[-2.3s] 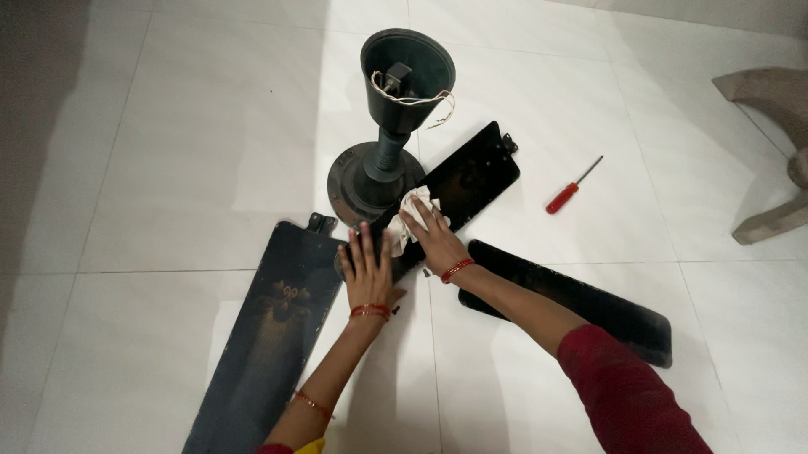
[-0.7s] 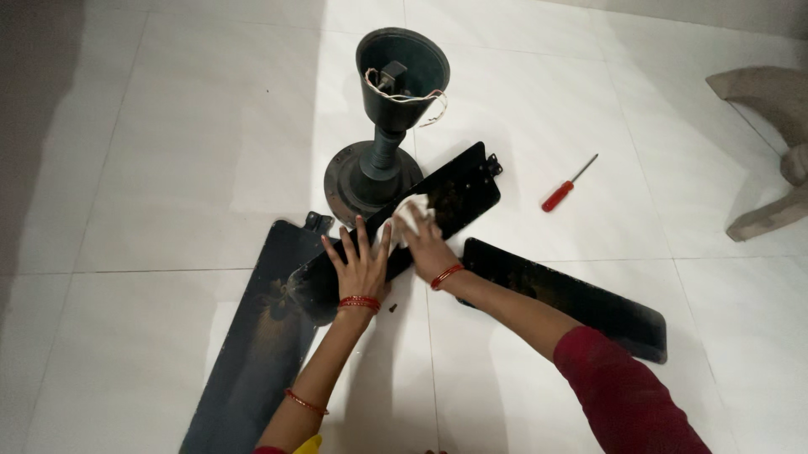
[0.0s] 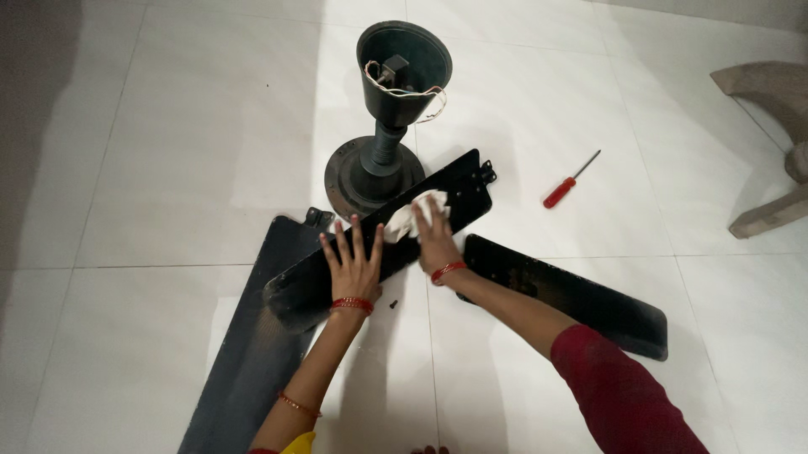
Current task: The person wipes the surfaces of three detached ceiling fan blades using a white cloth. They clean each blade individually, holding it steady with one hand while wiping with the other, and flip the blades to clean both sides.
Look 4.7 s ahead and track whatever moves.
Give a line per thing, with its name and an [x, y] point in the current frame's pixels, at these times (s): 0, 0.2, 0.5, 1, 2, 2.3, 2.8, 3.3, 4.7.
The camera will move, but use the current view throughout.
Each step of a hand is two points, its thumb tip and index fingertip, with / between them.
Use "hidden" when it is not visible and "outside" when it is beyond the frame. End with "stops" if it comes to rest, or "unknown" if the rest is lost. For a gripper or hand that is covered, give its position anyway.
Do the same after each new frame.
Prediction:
white cloth: [418, 213] [399, 225] [410, 212] [422, 205] [394, 254] [382, 266] [382, 271] [389, 265] [506, 206]
black fan blade: [381, 241] [383, 241] [372, 251] [375, 257] [382, 257] [388, 255] [391, 258] [398, 246] [507, 177]
left hand: [374, 282]/[379, 227] [370, 265]/[387, 220] [357, 282]/[372, 231] [373, 307]/[374, 236] [366, 325]/[339, 254] [373, 314]/[341, 250] [382, 316]/[360, 244] [387, 303]/[368, 237] [428, 330]/[426, 289]
right hand: [435, 248]/[414, 203] [415, 259]/[386, 224] [439, 237]/[409, 198] [449, 229]/[422, 185] [425, 270]/[388, 235] [395, 293]/[375, 258] [379, 305]/[377, 285] [391, 293]/[381, 272] [514, 207]/[503, 191]

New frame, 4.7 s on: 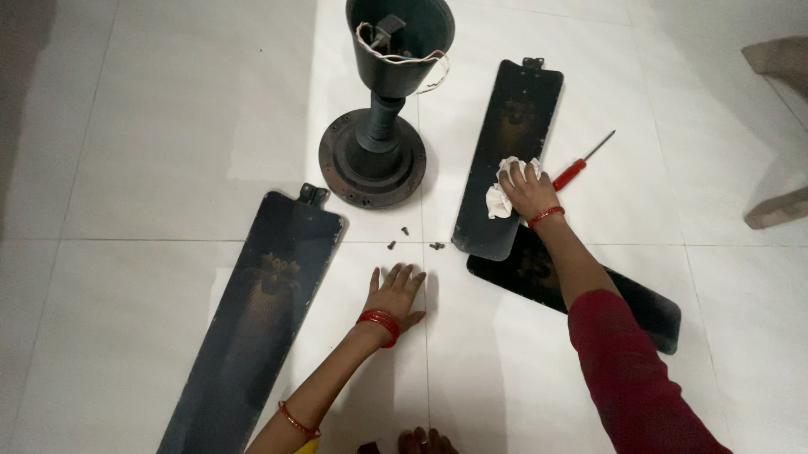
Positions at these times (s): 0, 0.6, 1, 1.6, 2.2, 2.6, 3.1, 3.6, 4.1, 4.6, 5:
white cloth: [509, 187] [413, 219] [333, 252] [329, 250] [334, 262] [377, 249] [379, 220] [368, 222] [398, 214] [383, 219] [385, 228]
black fan blade: [510, 156] [499, 170] stops
black fan blade: [256, 320] [256, 320] [245, 342] [245, 341] [241, 345] [277, 317] [289, 301] stops
left hand: [422, 315]/[421, 273] [392, 300]/[382, 266] [329, 300]/[314, 268] [330, 312]/[272, 248] [322, 314]/[267, 254] [357, 307]/[315, 233] [376, 282]/[337, 219] [369, 283]/[337, 223] [372, 283]/[345, 219] [371, 280]/[342, 218] [348, 315]/[334, 243]
right hand: [516, 187]/[506, 170] [419, 238]/[404, 204] [330, 257]/[319, 241] [328, 255]/[307, 239] [341, 265]/[320, 253] [382, 250]/[365, 236] [379, 234]/[380, 170] [381, 226]/[338, 198] [418, 211]/[388, 178] [390, 225]/[399, 180] [403, 235]/[403, 192]

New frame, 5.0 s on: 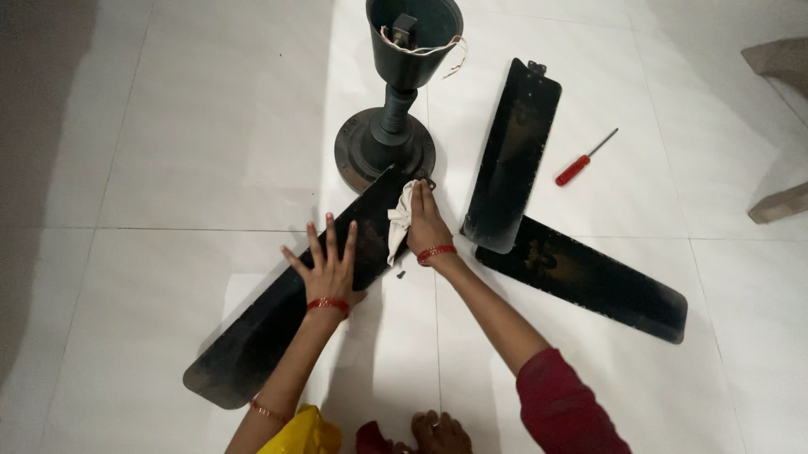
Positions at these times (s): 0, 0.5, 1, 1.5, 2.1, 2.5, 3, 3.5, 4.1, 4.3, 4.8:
white cloth: [401, 218] [413, 214] [422, 165] [436, 175] [448, 164] [434, 181] [442, 186] [420, 200] [410, 202] [427, 189] [397, 210]
black fan blade: [308, 286] [334, 266] [342, 245] [361, 247] [377, 229] [386, 225] [399, 215] [416, 199] [426, 193] [427, 197] [435, 187]
left hand: [366, 299]/[353, 230] [357, 244]/[377, 210] [384, 246]/[397, 196] [394, 273]/[365, 212] [416, 257]/[393, 193] [406, 265]/[395, 198] [387, 262]/[373, 202] [378, 237]/[385, 192] [413, 258]/[378, 192] [393, 253]/[334, 211] [320, 237]/[330, 218]
right hand: [418, 225]/[419, 183] [416, 225]/[390, 188] [435, 172]/[422, 127] [430, 191]/[422, 146] [456, 183]/[440, 143] [434, 204]/[415, 164] [435, 208]/[422, 171] [412, 222]/[396, 189] [399, 234]/[385, 203] [421, 208]/[402, 178] [382, 237]/[368, 199]

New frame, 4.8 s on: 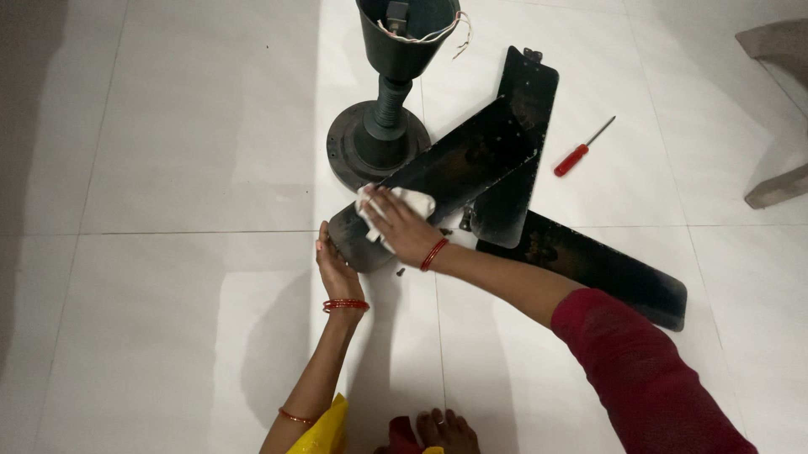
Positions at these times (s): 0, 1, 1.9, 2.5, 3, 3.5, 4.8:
white cloth: [394, 208] [375, 215] [403, 216] [433, 193] [400, 241] [413, 215] [413, 235]
black fan blade: [432, 184] [448, 186] [448, 188] [450, 185] [450, 184] [450, 188] [447, 198]
left hand: [316, 239]/[325, 219] [397, 283]/[348, 231] [399, 285]/[345, 234] [397, 281]/[342, 232] [390, 281]/[344, 231] [397, 284]/[345, 233] [394, 296]/[345, 247]
right hand: [379, 236]/[364, 198] [393, 217]/[365, 183] [409, 230]/[377, 202] [452, 207]/[416, 184] [399, 271]/[373, 243] [421, 233]/[398, 193] [426, 243]/[388, 230]

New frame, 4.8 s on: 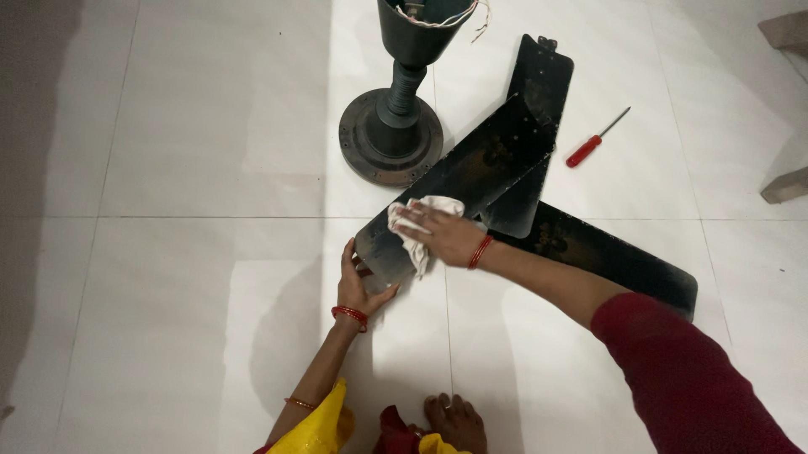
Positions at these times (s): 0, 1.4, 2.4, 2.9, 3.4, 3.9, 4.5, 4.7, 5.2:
white cloth: [420, 227] [460, 194] [424, 224] [463, 190] [440, 201] [474, 167] [490, 159] [491, 174] [438, 218]
black fan blade: [454, 190] [443, 200] [429, 211] [416, 221] stops
left hand: [400, 288]/[351, 238] [419, 280]/[405, 204] [412, 275]/[398, 205] [411, 291]/[407, 217] [421, 268]/[406, 211] [415, 274]/[405, 210] stops
right hand: [433, 236]/[395, 222] [456, 212]/[449, 173] [428, 243]/[409, 228] [473, 208]/[447, 168] [459, 207]/[421, 182] [485, 173]/[479, 135] [498, 164]/[496, 125] [492, 180]/[496, 144] [442, 226]/[423, 193]

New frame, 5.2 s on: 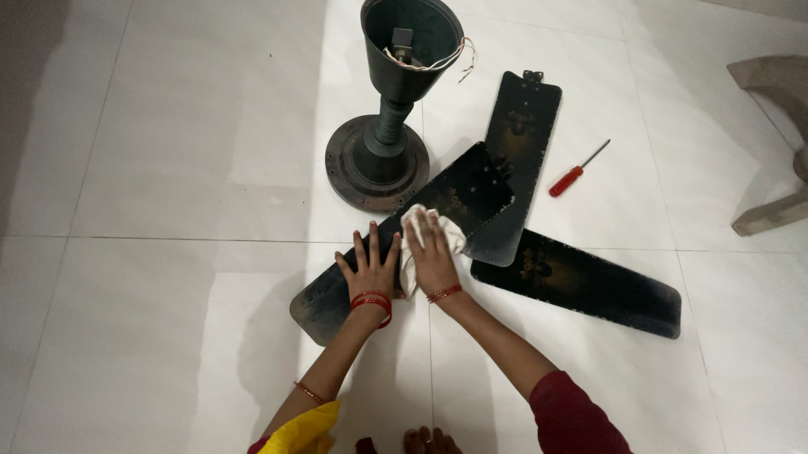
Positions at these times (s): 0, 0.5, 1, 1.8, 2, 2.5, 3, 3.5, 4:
white cloth: [427, 242] [484, 204] [485, 179] [422, 230] [438, 221] [472, 206] [445, 238] [420, 238] [429, 229]
black fan blade: [404, 243] [406, 241] [407, 240] [409, 241] [410, 240] [410, 240] [409, 240] [411, 238] [420, 233]
left hand: [406, 300]/[398, 233] [407, 297]/[401, 232] [409, 298]/[403, 233] [410, 296]/[392, 228] [410, 297]/[395, 228] [410, 298]/[395, 229] [409, 297]/[391, 227] [402, 318]/[364, 249] [380, 295]/[322, 261]
right hand: [430, 249]/[412, 217] [495, 211]/[483, 172] [494, 186]/[493, 147] [420, 240]/[402, 206] [450, 230]/[419, 191] [479, 217]/[474, 174] [465, 247]/[440, 213] [438, 240]/[399, 217] [446, 239]/[408, 204]

